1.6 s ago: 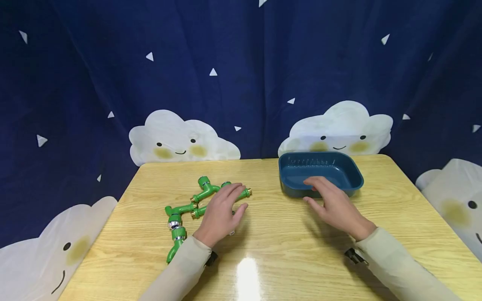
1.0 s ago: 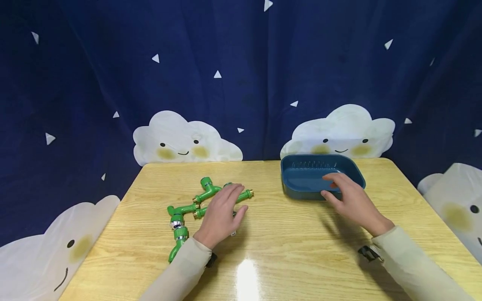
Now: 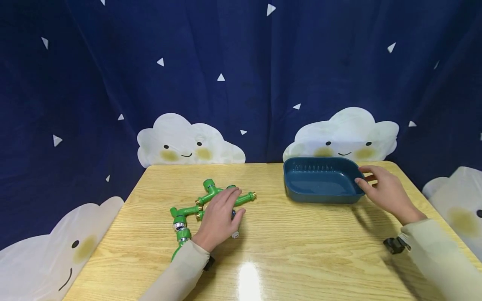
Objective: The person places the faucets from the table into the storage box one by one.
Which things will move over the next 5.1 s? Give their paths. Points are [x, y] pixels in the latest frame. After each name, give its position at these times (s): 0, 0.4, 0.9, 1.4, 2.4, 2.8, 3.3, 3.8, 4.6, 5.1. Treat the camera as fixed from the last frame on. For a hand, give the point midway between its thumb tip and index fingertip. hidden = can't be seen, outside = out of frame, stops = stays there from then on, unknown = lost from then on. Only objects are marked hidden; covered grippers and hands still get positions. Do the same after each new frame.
dark blue plastic storage box: [325, 180] [325, 180] [325, 180] [325, 180] [325, 180] [324, 180] [323, 179] [321, 180] [311, 184] [306, 185]
left hand: [245, 199] [243, 199] [244, 199] [243, 199] [242, 200] [240, 201] [239, 201] [238, 202] stops
right hand: [359, 174] [365, 168] [369, 170] [367, 175] [363, 182] [362, 181] [362, 179] [360, 180] [350, 184] [344, 186]

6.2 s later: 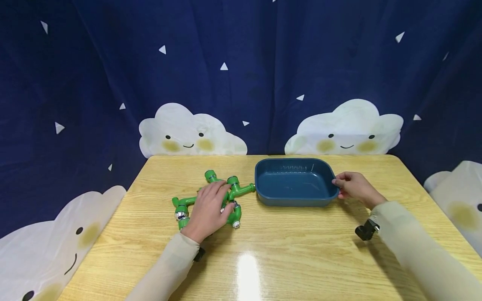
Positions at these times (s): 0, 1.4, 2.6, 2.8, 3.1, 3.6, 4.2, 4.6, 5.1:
dark blue plastic storage box: [296, 181] [283, 185] stops
left hand: [234, 194] [230, 192] [227, 192] [226, 192] [226, 193] [222, 193] [215, 190] [206, 185] [203, 174]
right hand: [334, 182] [321, 186] stops

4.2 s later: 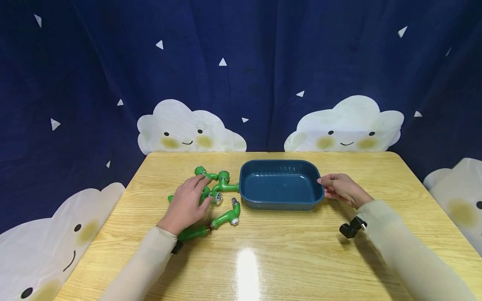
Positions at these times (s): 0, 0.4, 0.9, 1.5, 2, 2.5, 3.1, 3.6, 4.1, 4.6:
green faucet: [206, 176] [206, 176] [206, 176] [206, 176] [205, 179] [203, 177] [197, 177] [191, 178] stops
left hand: [213, 188] [205, 183] [202, 172] [198, 167] [204, 172] [203, 175] [195, 175] [186, 182] [190, 176] [198, 177]

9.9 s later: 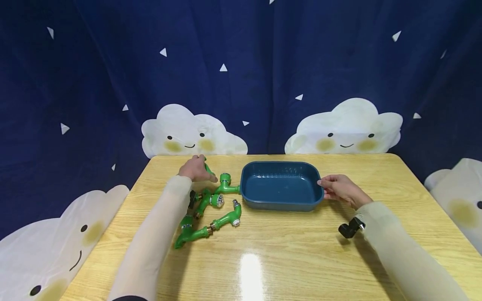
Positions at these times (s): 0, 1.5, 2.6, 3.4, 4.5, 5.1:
green faucet: [206, 169] hidden [248, 174] [260, 176] [266, 177] [272, 177]

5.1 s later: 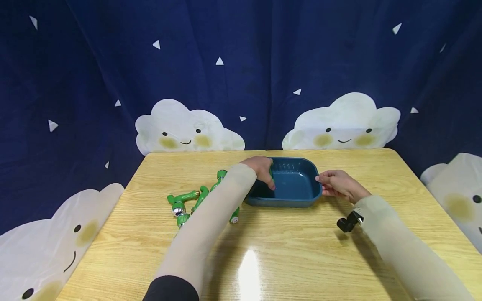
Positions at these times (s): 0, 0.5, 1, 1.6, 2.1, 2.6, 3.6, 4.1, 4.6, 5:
green faucet: [270, 174] hidden hidden hidden hidden hidden hidden [298, 182] stops
left hand: [275, 176] [282, 177] [289, 178] [295, 182] [296, 190] [300, 190] [304, 191] [307, 179] [299, 165] [291, 159]

